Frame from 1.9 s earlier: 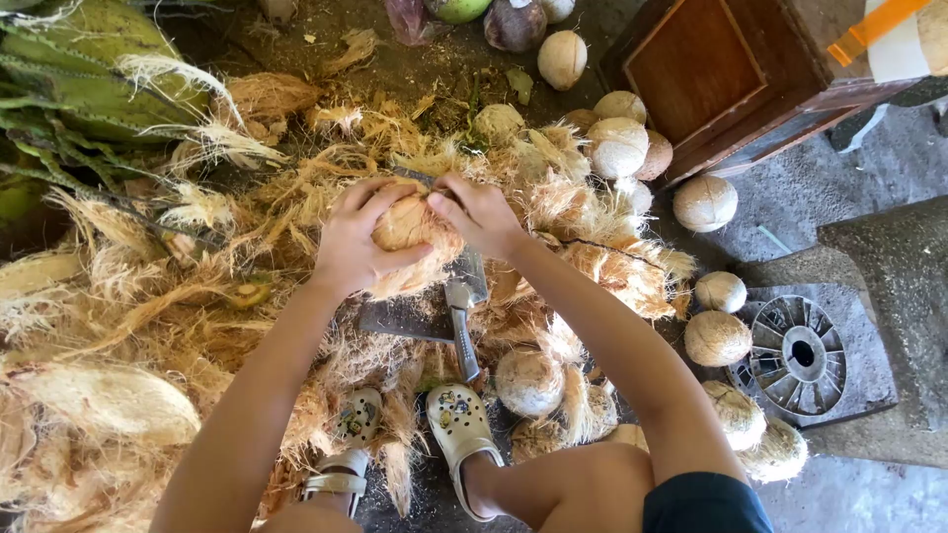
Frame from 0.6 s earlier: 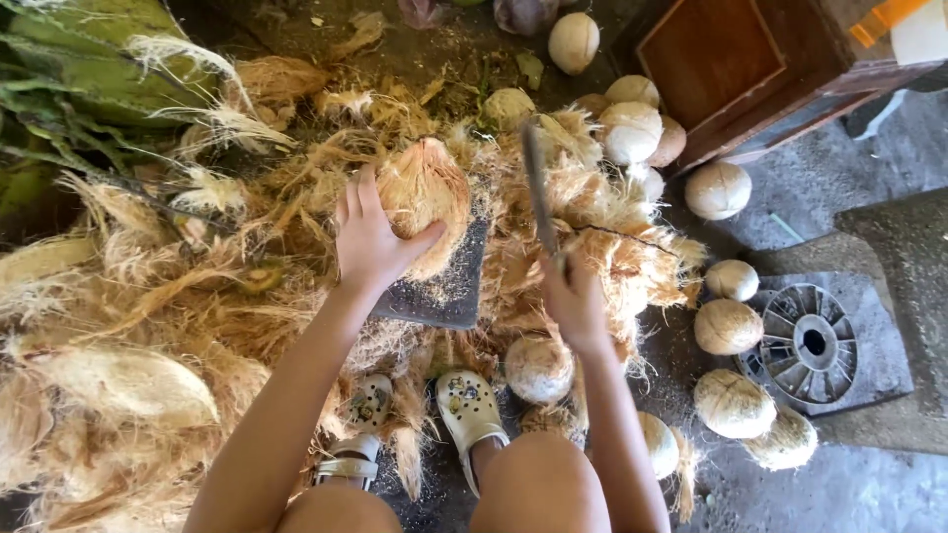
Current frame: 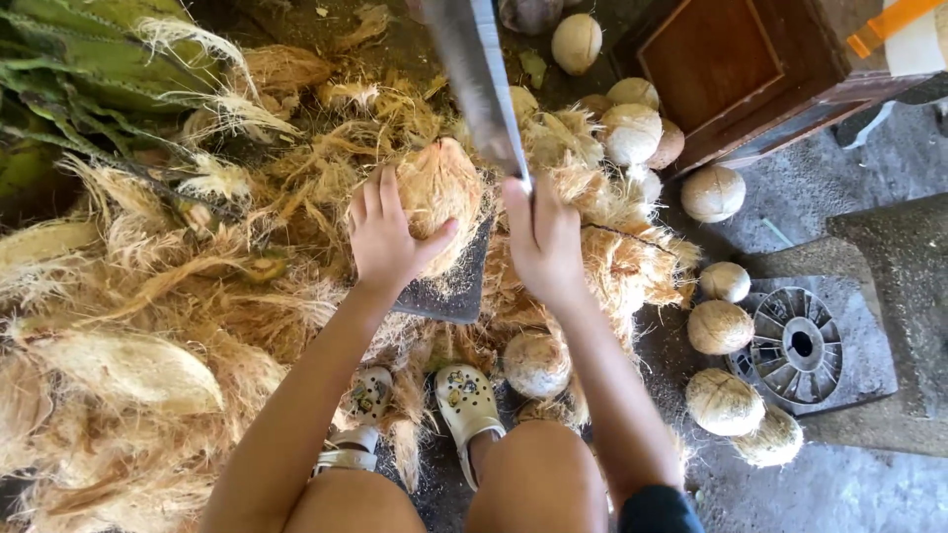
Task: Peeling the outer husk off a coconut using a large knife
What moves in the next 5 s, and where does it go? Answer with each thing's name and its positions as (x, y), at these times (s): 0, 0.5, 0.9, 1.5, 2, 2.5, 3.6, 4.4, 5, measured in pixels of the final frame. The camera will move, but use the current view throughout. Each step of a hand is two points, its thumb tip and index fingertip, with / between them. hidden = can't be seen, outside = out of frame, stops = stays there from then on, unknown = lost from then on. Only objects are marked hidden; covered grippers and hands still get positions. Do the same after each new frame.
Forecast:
fibrous partly husked coconut: (436, 204) (435, 212) (435, 205) (442, 203) (445, 206) (439, 212) (443, 210) (468, 243) (449, 251)
large cleaver knife: (481, 96) (466, 145) (478, 161) (546, 121) (581, 147) (489, 186) (571, 246) (668, 229) (505, 232)
left hand: (457, 222)/(390, 165) (454, 226)/(396, 167) (457, 215)/(399, 164) (456, 218)/(401, 157) (453, 224)/(409, 165) (450, 230)/(406, 170) (463, 207)/(403, 153) (473, 273)/(456, 207) (477, 266)/(458, 207)
right hand: (510, 182)/(505, 198) (497, 220)/(499, 231) (495, 232)/(504, 254) (540, 236)/(544, 233) (485, 240)/(488, 268) (493, 249)/(494, 273) (555, 311)/(539, 330) (629, 329)/(604, 345) (513, 288)/(508, 299)

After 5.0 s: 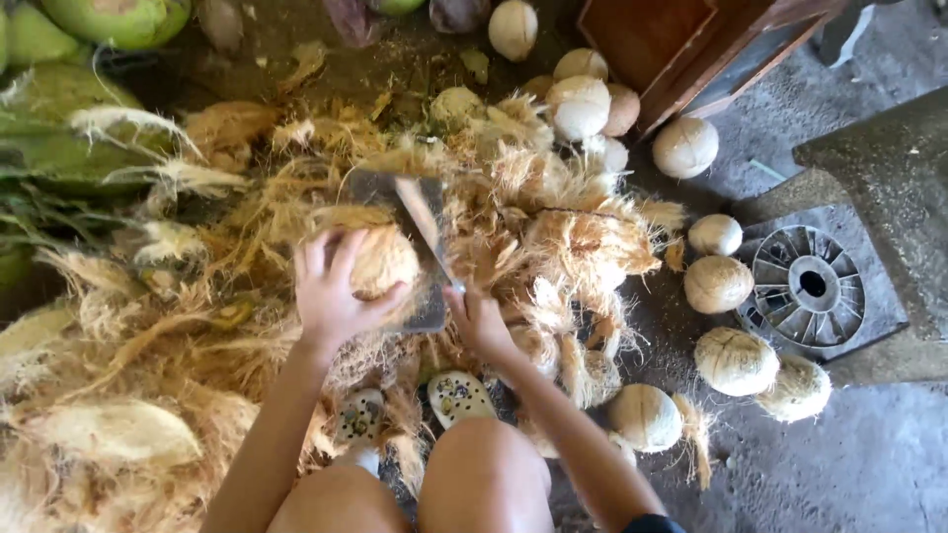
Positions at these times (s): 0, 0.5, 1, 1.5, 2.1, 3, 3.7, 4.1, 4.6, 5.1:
fibrous partly husked coconut: (373, 266) (364, 266) (361, 263) (349, 237) (369, 234) (349, 214) (364, 217) (358, 213) (346, 209) (358, 201)
large cleaver knife: (425, 237) (427, 239) (478, 261) (487, 266) stops
husk strip with green tip: hidden hidden hidden (389, 196) (411, 232) (363, 266) (374, 280) (392, 298) (376, 296) (392, 290)
left hand: (407, 275)/(370, 223) (388, 270)/(351, 222) (387, 284)/(352, 237) (315, 223)/(297, 188) (371, 197)/(381, 184) (356, 205)/(362, 190) (381, 183)/(383, 181) (364, 172)/(365, 171) (429, 212)/(397, 169) (400, 182)/(398, 174)
right hand: (458, 288)/(460, 299) (457, 286)/(469, 314) (446, 262)/(462, 240) (374, 206)/(396, 182) (392, 241)/(411, 213) (367, 296)/(361, 251) (384, 309)/(375, 293) (407, 343)/(397, 322) (387, 326)/(377, 300) (387, 326)/(392, 310)

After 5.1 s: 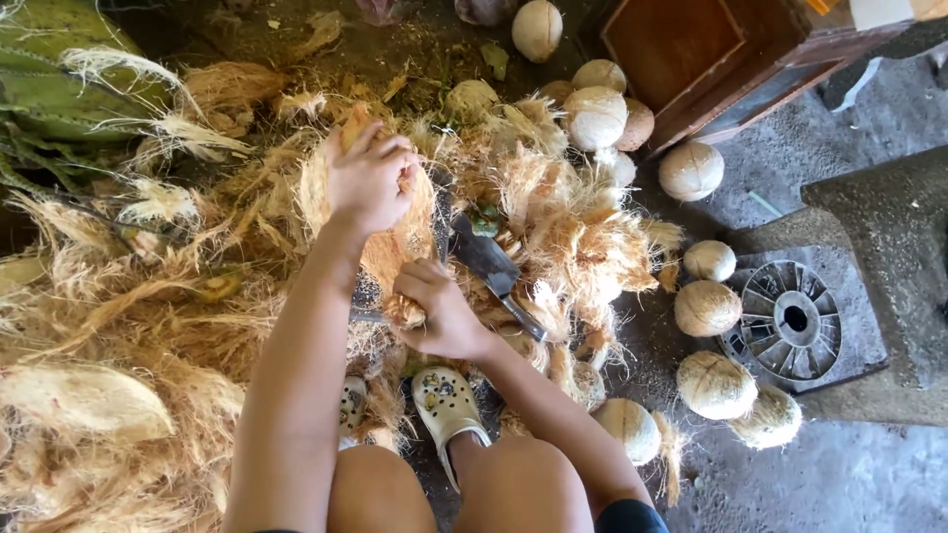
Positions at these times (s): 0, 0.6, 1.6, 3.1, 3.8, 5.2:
fibrous partly husked coconut: (367, 190) (377, 184) (370, 193) (340, 211) (347, 193) (377, 239)
husk strip with green tip: (400, 289) (419, 308) (490, 415) hidden (569, 342) (569, 342)
left hand: (413, 175)/(412, 167) (414, 154)/(411, 155) (404, 152)/(407, 154) (416, 228)/(420, 227) (413, 213)/(413, 204) (371, 284)/(346, 223)
right hand: (386, 324)/(393, 307) (413, 352)/(415, 332) (565, 372)/(564, 361) (299, 419)/(180, 408) (359, 269)/(312, 231) (412, 269)/(438, 257)

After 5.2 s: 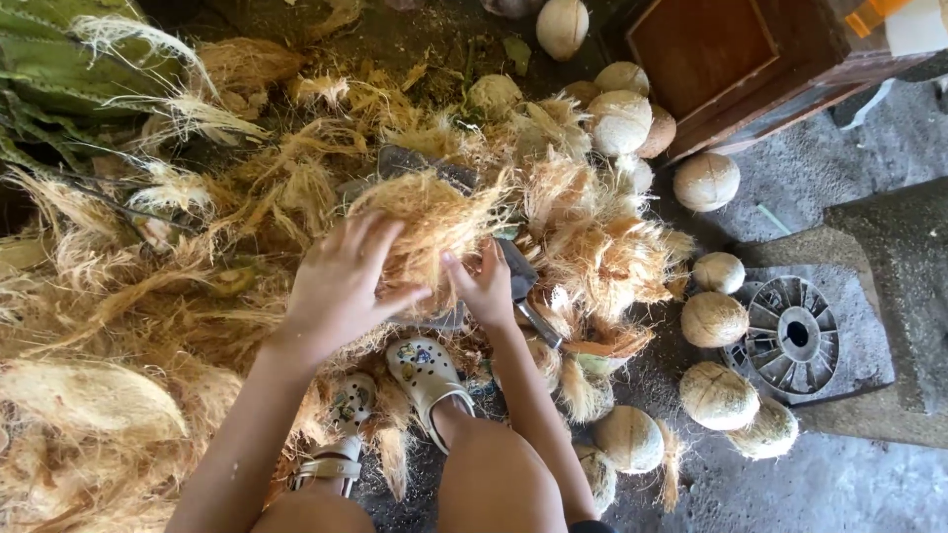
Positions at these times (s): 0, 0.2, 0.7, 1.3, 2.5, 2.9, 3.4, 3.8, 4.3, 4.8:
fibrous partly husked coconut: (418, 237) (421, 239) (413, 247) (411, 256) (378, 258) (384, 260) (385, 262) (368, 258) stops
left hand: (422, 286)/(402, 222) (405, 252)/(386, 239) (253, 154)/(252, 146) (440, 292)/(413, 189) (374, 234)/(384, 275) (346, 217)/(352, 261) (349, 208)/(359, 254) (370, 227)/(378, 270) (401, 248)/(394, 291) (398, 267)/(393, 308)
right hand: (444, 266)/(467, 255) (436, 261)/(488, 224) (424, 260)/(453, 224) (527, 245)/(502, 261) (430, 209)/(424, 228) (451, 223)/(436, 228) (457, 225)/(475, 189) (377, 306)/(401, 223) (382, 299)/(397, 217) (384, 299)/(397, 221)

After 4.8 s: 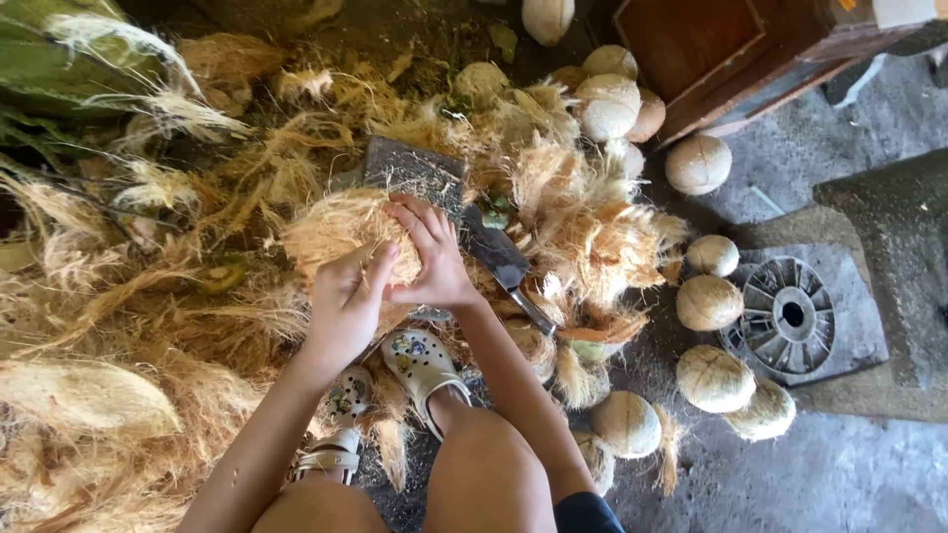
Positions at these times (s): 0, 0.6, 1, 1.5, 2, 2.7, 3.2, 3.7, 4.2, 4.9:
fibrous partly husked coconut: (350, 244) (337, 251) (324, 253) (335, 242) (387, 241) (250, 212) (127, 227) (143, 228) (306, 216) (351, 238)
large cleaver knife: (499, 259) (499, 259) (499, 259) (499, 259) (504, 252) (490, 206) (437, 137) (376, 275) (501, 197) (409, 169)
dark chopping block: (416, 175) (416, 175) (416, 175) (416, 175) (416, 175) (416, 175) (361, 211) (430, 254) stops
left hand: (383, 250)/(381, 291) (441, 229)/(433, 255) (403, 254)/(398, 285) (386, 268)/(381, 277) (382, 261)/(378, 168) (175, 237)/(200, 130) (83, 216)/(115, 138) (100, 242)/(139, 189) (292, 231)/(249, 181) (384, 261)/(325, 174)
right hand: (373, 284)/(383, 206) (370, 269)/(369, 203) (369, 210)/(351, 174) (343, 227)/(343, 182) (520, 304)/(527, 287) (484, 260)/(485, 267) (409, 189)/(418, 207) (430, 327)/(453, 313) (511, 274)/(517, 268) (466, 231)/(452, 260)

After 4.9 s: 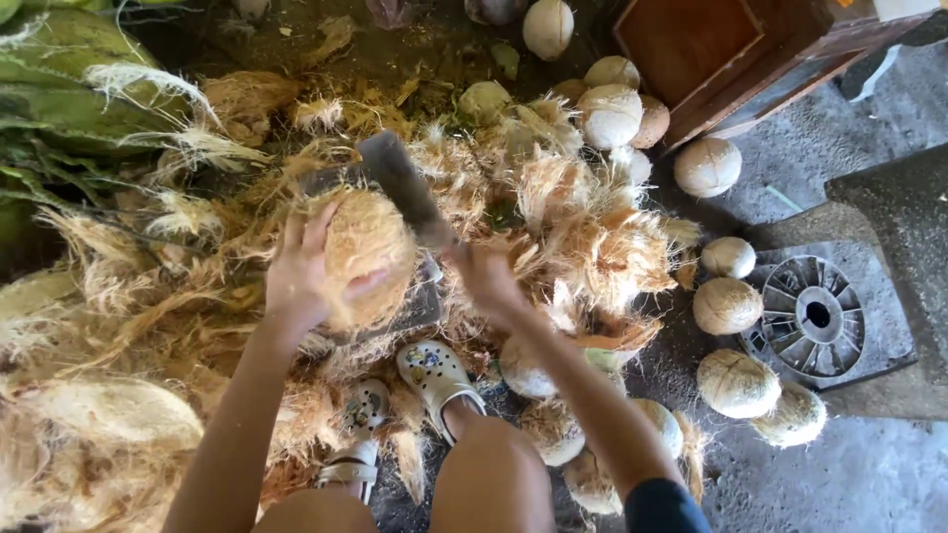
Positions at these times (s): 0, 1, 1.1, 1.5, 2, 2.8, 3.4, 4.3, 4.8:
large cleaver knife: (406, 190) (518, 113) (439, 178) (415, 224) (440, 191) (426, 185) (415, 198) (417, 218) (456, 171)
left hand: (387, 278)/(330, 198) (351, 298)/(313, 234) (337, 268)/(320, 222) (345, 279)/(335, 226) (349, 275)/(333, 225) (329, 297)/(296, 244) (338, 300)/(321, 231) (330, 317)/(291, 249) (338, 286)/(301, 232)
right hand: (464, 246)/(453, 275) (513, 235)/(491, 246) (470, 256)/(454, 275) (450, 267)/(454, 285) (482, 261)/(479, 276) (463, 259)/(474, 267) (447, 270)/(450, 266) (442, 279)/(446, 294) (474, 264)/(475, 283)

